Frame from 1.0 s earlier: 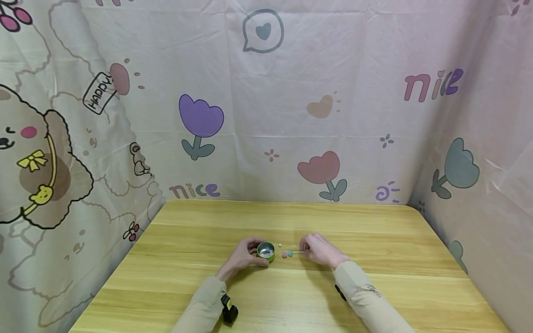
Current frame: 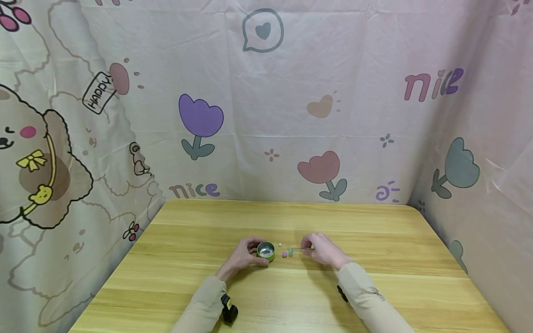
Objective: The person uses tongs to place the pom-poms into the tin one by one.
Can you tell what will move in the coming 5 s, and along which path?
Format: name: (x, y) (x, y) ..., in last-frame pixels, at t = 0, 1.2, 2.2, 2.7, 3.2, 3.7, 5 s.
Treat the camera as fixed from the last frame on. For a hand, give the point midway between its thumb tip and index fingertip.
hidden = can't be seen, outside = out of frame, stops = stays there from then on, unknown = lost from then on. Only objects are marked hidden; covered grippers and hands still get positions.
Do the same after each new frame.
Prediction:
small tongs: (301, 249) (293, 243) (281, 243) (279, 244) (279, 246) (280, 245) (297, 246)
teal pom-pom: (291, 252) (282, 244) (270, 244) (269, 246) (262, 250) stops
right hand: (299, 255) (289, 248) (276, 248) (275, 250) (276, 251) (277, 251) (294, 252)

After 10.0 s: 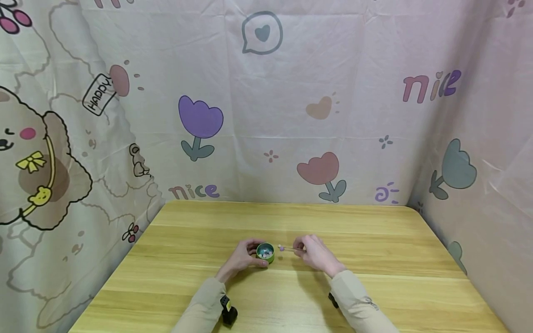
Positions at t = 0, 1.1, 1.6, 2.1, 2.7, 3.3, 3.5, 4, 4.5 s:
small tongs: (292, 250) (282, 243) (279, 244) (279, 246) (279, 248) (280, 247) (281, 247) (285, 247) (291, 247)
purple pom-pom: (281, 249) (271, 244) (268, 244) (268, 248) stops
right hand: (289, 255) (279, 250) (275, 249) (275, 252) (276, 253) (277, 253) (277, 253) (282, 253) (287, 254)

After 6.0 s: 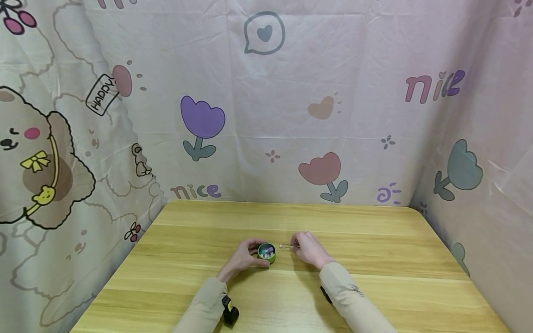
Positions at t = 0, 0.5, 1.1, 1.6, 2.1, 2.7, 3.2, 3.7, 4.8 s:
small tongs: (291, 246) (290, 246) (290, 246) (290, 246) (290, 246) (288, 245) (284, 247) (280, 249) (280, 249)
pale yellow pom-pom: (281, 246) (281, 246) (281, 246) (281, 245) (280, 244) (277, 243) (273, 245) (270, 249) (268, 250)
right hand: (288, 251) (287, 251) (287, 251) (287, 251) (287, 252) (284, 250) (280, 253) (277, 255) (277, 256)

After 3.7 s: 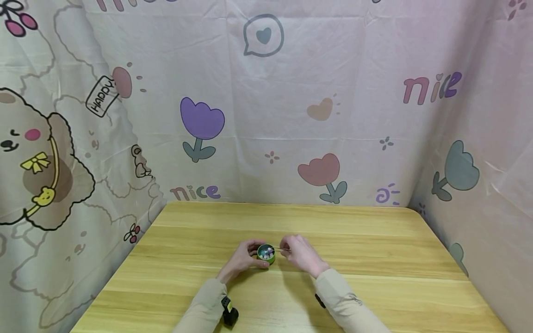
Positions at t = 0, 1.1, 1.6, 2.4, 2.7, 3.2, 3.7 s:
small tongs: (280, 250) (279, 250) (279, 250) (286, 250) (292, 250) (304, 250) (312, 250)
right hand: (276, 256) (276, 257) (277, 257) (282, 256) (287, 256) (300, 256) (308, 255)

